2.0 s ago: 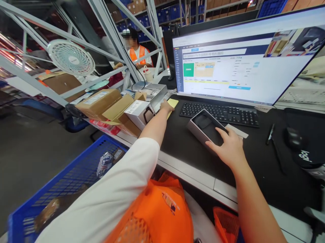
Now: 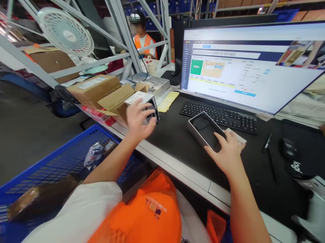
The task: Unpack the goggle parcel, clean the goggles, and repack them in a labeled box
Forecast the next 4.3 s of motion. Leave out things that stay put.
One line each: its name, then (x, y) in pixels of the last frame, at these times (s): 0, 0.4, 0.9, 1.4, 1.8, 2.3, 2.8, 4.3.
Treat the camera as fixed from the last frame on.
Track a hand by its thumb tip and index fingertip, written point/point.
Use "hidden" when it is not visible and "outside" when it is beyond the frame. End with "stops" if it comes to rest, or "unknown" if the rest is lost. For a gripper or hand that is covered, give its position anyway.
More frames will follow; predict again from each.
silver box sleeve with goggle print: (145, 108) (144, 101) (144, 101) (144, 101) (144, 101) (143, 106) (148, 109) (141, 105)
black zippered goggle case: (207, 129) (208, 130) (210, 129) (210, 129) (210, 129) (208, 129) (212, 131) (198, 115)
left hand: (156, 117)/(156, 111) (172, 103)/(172, 97) unknown
right hand: (207, 144)/(214, 135) (209, 144)/(217, 133) (209, 144)/(216, 133) (209, 144)/(216, 133) (209, 143)/(216, 133) (209, 144)/(214, 134) (211, 144)/(233, 126) (212, 143)/(234, 124)

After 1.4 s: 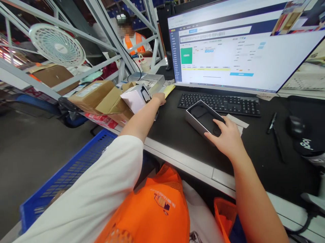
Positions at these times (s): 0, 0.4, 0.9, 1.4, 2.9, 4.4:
silver box sleeve with goggle print: (136, 99) (136, 99) (137, 104) (143, 107) (136, 104) (136, 104)
black zippered goggle case: (206, 117) (206, 117) (205, 118) (208, 119) (191, 105) (180, 126)
left hand: (166, 102)/(164, 99) (168, 105)/(165, 102) (166, 94)/(164, 89) (143, 107)/(138, 98) (186, 99)/(189, 85) (176, 116)/(183, 112)
right hand: (206, 132)/(213, 120) (207, 132)/(213, 120) (207, 132)/(212, 121) (209, 132)/(229, 110) (209, 131)/(228, 108) (205, 121)/(200, 116)

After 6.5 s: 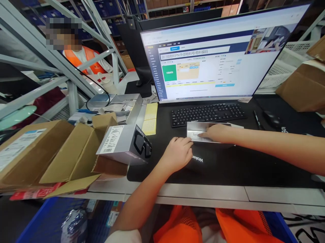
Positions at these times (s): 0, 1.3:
right hand: (213, 136)/(202, 136) (212, 128)/(216, 129)

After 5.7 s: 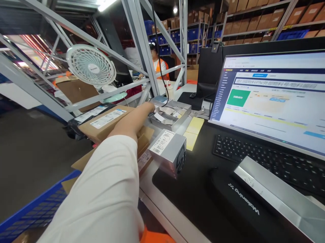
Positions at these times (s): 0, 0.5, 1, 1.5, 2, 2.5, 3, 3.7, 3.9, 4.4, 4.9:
black zippered goggle case: (239, 199) (239, 199) (239, 199) (239, 199) (239, 199) (238, 196) (260, 234) outside outside outside outside
small blue packet: hidden (152, 107) (161, 108) hidden hidden hidden hidden hidden hidden hidden hidden

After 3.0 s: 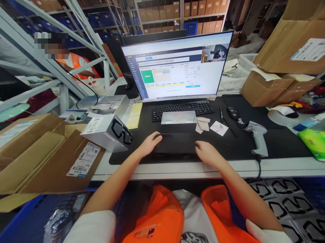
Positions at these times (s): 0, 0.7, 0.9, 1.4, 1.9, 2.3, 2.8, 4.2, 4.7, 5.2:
black zippered goggle case: (177, 145) (182, 151) (184, 153) (187, 147) (182, 147) (179, 153) (184, 152) stops
white tissue wrapping: hidden hidden hidden (185, 141) (185, 141) (178, 143) (193, 138) (211, 129) stops
grey pouch with blue drawstring: hidden hidden hidden hidden hidden hidden (179, 147) (183, 146) (199, 134) (231, 134)
left hand: (162, 136)/(161, 138) (190, 153)/(192, 137) (189, 146)/(193, 139) (171, 136)/(178, 132) (169, 135)/(172, 132) (175, 148)/(178, 145) (178, 159)/(180, 138) (178, 164)/(180, 138) (179, 161)/(180, 137) (178, 162)/(181, 141)
right hand: (195, 146)/(194, 151) (186, 144)/(190, 152) (182, 146)/(184, 149) (196, 144)/(202, 149) (190, 149)/(197, 156) (180, 148)/(183, 143) (200, 133)/(199, 135) (195, 141)/(190, 141) (202, 127)/(203, 128) (237, 126)/(237, 123)

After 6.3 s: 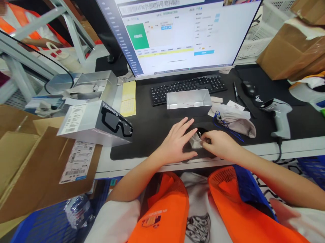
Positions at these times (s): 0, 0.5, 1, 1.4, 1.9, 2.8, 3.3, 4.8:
silver inner box tray: (189, 100) (189, 100) (189, 100) (189, 100) (189, 100) (189, 100) (189, 100) (195, 107)
black zippered goggle case: (200, 147) (199, 147) (198, 147) (198, 146) (197, 142) (199, 142) (202, 139) (200, 94)
grey pouch with blue drawstring: (239, 126) (239, 126) (239, 126) (239, 126) (239, 126) (239, 126) (249, 124) (221, 117)
cleaning cloth in clear packet: (197, 140) (194, 140) (198, 136) (197, 135) (195, 133) (195, 138) (201, 138) hidden
left hand: (197, 154)/(200, 129) (196, 146)/(196, 136) (192, 139)/(191, 140) (190, 135)/(188, 141) (187, 133)/(186, 142) (199, 158)/(192, 133) (187, 157)/(184, 155) (194, 99)/(191, 88)
right hand: (204, 141)/(203, 143) (205, 137)/(198, 134) (199, 138)/(205, 143) (202, 139)/(210, 142) (199, 129)/(204, 136) (202, 135)/(200, 136) (220, 112)/(218, 117) (221, 118)/(218, 111)

